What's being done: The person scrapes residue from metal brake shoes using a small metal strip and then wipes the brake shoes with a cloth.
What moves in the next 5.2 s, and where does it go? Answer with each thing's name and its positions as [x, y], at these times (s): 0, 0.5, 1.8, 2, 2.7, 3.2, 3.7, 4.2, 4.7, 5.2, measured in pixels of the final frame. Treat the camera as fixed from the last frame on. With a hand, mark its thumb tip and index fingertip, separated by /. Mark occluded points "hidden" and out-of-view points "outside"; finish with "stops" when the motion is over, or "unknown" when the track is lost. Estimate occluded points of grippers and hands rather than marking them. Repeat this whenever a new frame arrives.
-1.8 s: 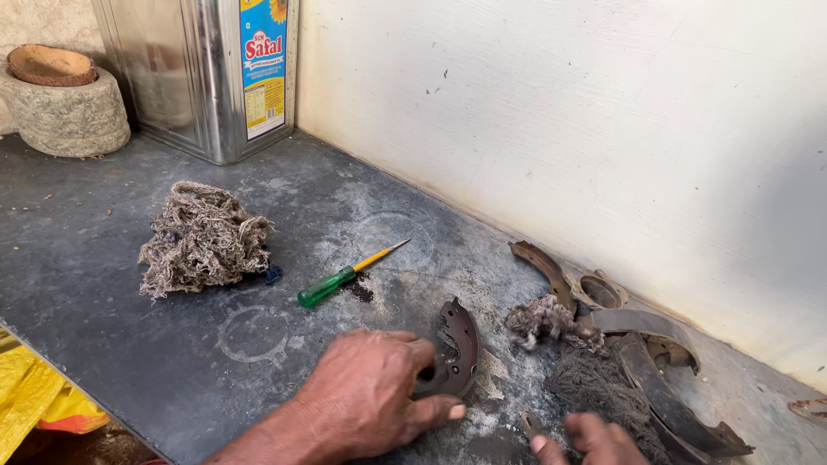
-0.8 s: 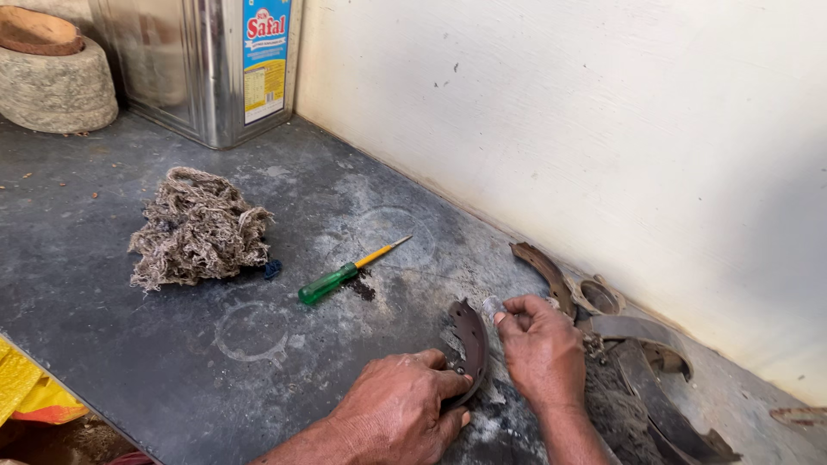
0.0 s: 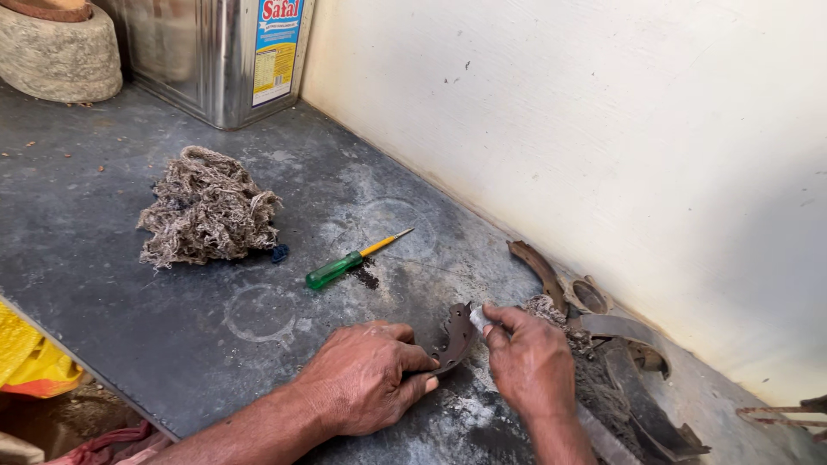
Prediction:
dark curved brake shoe: [457, 349] [454, 355] [476, 358] [479, 364] [498, 376] stops
flat metal strip: [482, 322] [478, 326] [487, 373] [494, 417] [495, 411] [498, 404] [473, 423] [467, 436] [464, 436] [510, 417]
left hand: [433, 389]/[429, 373] [433, 391]/[430, 373] [463, 409]/[455, 384] [476, 431]/[468, 390] outside/[482, 396] [459, 461]/[473, 393] [455, 462]/[471, 401] [463, 463]/[479, 396] [466, 460]/[482, 393] [454, 460]/[471, 400]
right hand: [490, 331]/[489, 319] [488, 332]/[490, 320] [494, 382]/[498, 354] [511, 432]/[513, 396] [505, 438]/[507, 412] [512, 429]/[515, 397] [483, 448]/[486, 417] [482, 460]/[481, 418] [472, 456]/[473, 416] [520, 436]/[522, 398]

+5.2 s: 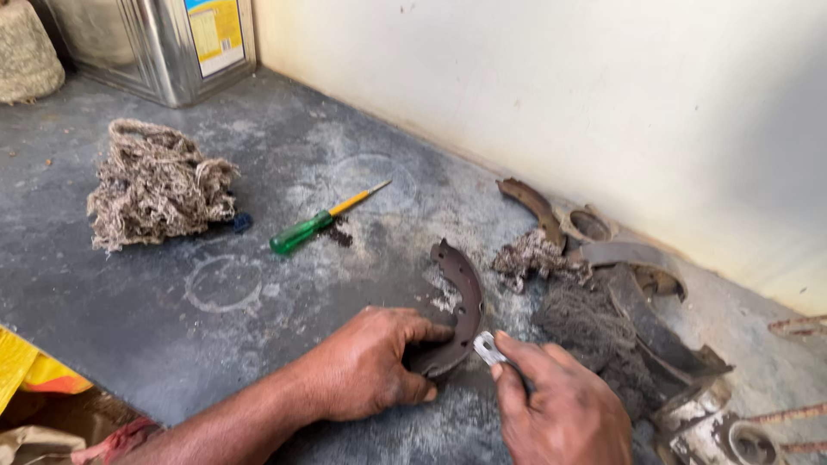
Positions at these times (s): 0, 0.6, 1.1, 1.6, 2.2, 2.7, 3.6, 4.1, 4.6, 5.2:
dark curved brake shoe: [470, 310] [473, 305] [450, 351] [442, 353] [456, 349] [455, 353] stops
flat metal strip: [491, 351] [475, 367] [502, 356] [526, 342] [500, 306] [487, 302] [475, 309] [470, 320] [469, 321] [478, 305]
left hand: [429, 401]/[447, 340] [437, 389]/[455, 330] [415, 345]/[403, 298] [456, 414]/[426, 324] [452, 416]/[438, 319] [458, 421]/[440, 311] [472, 423]/[449, 303] [478, 419]/[469, 315] [476, 428]/[466, 314] [468, 428]/[438, 308]
right hand: [503, 369]/[503, 331] [454, 393]/[481, 351] [489, 371]/[494, 335] [523, 360]/[538, 323] [498, 318]/[517, 300] [487, 308]/[501, 291] [473, 317]/[490, 297] [465, 328]/[482, 305] [472, 334]/[482, 315] [474, 310]/[492, 288]

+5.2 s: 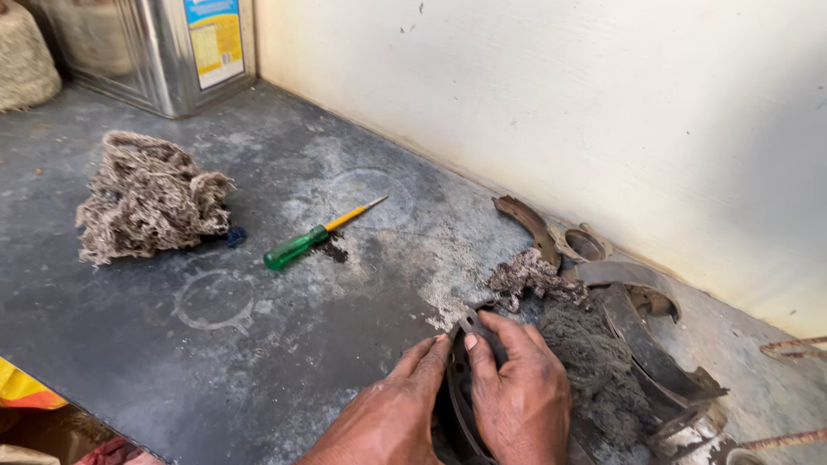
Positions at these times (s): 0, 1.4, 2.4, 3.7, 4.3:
dark curved brake shoe: [457, 381] [458, 354] [459, 351] [457, 345] [461, 325]
flat metal strip: [476, 331] [468, 323] [469, 321] [463, 328] [460, 353]
left hand: [464, 461]/[435, 332] [482, 445]/[429, 336] [476, 451]/[425, 337] [467, 447]/[427, 347] [471, 448]/[426, 349]
right hand: [472, 336]/[490, 314] [472, 341]/[480, 309] [469, 331]/[475, 302] [473, 343]/[470, 304] [483, 373]/[471, 335]

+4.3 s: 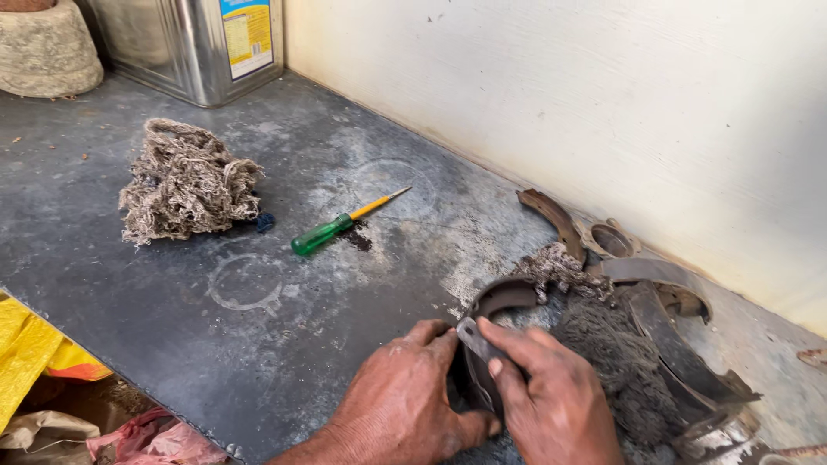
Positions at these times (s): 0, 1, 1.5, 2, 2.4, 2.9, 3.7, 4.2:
dark curved brake shoe: [478, 313] [475, 319] [476, 317] [474, 316] [471, 332] [474, 330] [467, 335] [463, 328]
flat metal strip: [476, 341] [476, 355] [473, 354] [476, 348] [476, 326] [479, 328] [473, 369] [470, 354]
left hand: [487, 434]/[442, 336] [476, 426]/[439, 336] [475, 426]/[436, 352] [477, 422]/[444, 333] [476, 423]/[440, 335] [478, 423]/[447, 340] [471, 447]/[466, 293] [465, 442]/[476, 298]
right hand: [499, 362]/[487, 324] [506, 377]/[493, 341] [501, 376]/[490, 342] [502, 371]/[491, 333] [494, 344]/[489, 303] [501, 351]/[495, 318] [488, 394]/[477, 348] [489, 373]/[484, 335]

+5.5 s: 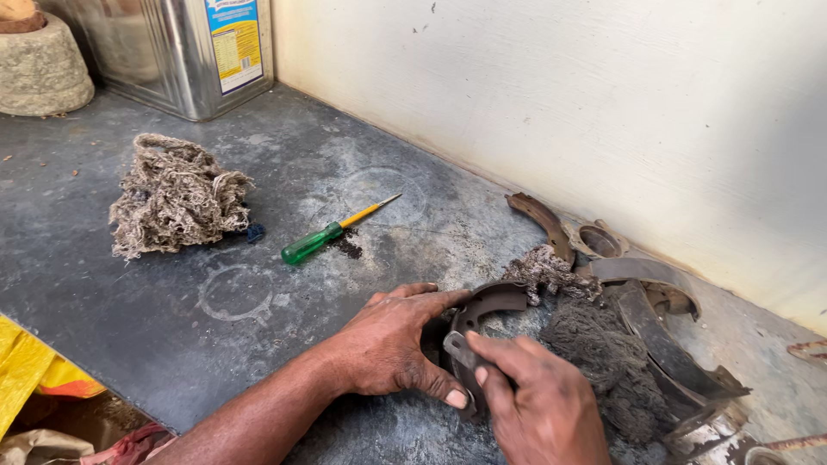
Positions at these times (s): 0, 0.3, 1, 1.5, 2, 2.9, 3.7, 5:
dark curved brake shoe: [463, 320] [457, 313] [463, 308] [462, 307] [472, 306] [463, 304] stops
flat metal strip: [464, 353] [457, 336] [448, 325] [472, 342] [479, 345] [449, 354] [448, 340] [449, 325]
left hand: [460, 413]/[461, 291] [456, 406]/[454, 288] [457, 409]/[444, 276] [458, 411]/[442, 278] [465, 414]/[446, 296] [467, 409]/[444, 284] [464, 396]/[423, 260] [448, 362]/[409, 370]
right hand: [490, 371]/[480, 342] [468, 352]/[468, 314] [460, 352]/[462, 313] [495, 385]/[504, 337] [513, 391]/[501, 346] [484, 390]/[482, 360] [476, 360]/[476, 345] [478, 362]/[476, 338]

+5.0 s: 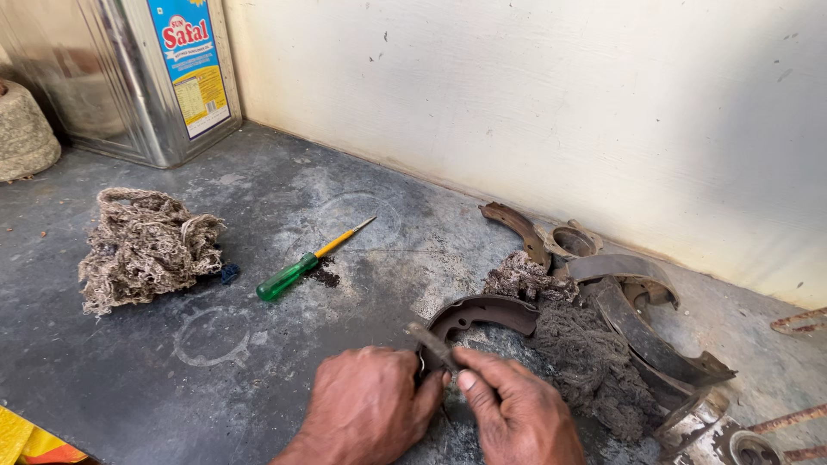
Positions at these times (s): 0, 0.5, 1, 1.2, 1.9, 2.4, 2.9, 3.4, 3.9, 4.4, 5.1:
flat metal strip: [434, 345] [430, 340] [428, 343] [428, 352] [432, 333] [429, 336] [429, 335] [440, 324] [419, 337] [461, 323] [417, 342]
left hand: [435, 384]/[397, 397] [437, 376]/[411, 390] [438, 372]/[406, 398] [440, 372]/[410, 393] [435, 365]/[405, 389] [436, 369]/[408, 390] [438, 369]/[411, 387] [439, 367]/[406, 395] [434, 370]/[408, 386] [439, 371]/[407, 399] [436, 373]/[408, 390]
right hand: [466, 381]/[464, 355] [463, 385]/[465, 370] [458, 373]/[457, 349] [453, 378]/[455, 353] [466, 373]/[469, 355] [448, 356]/[448, 327] [458, 376]/[463, 352] [470, 359]/[470, 337] [440, 359]/[441, 328] [482, 347]/[484, 322] [437, 368]/[436, 337]

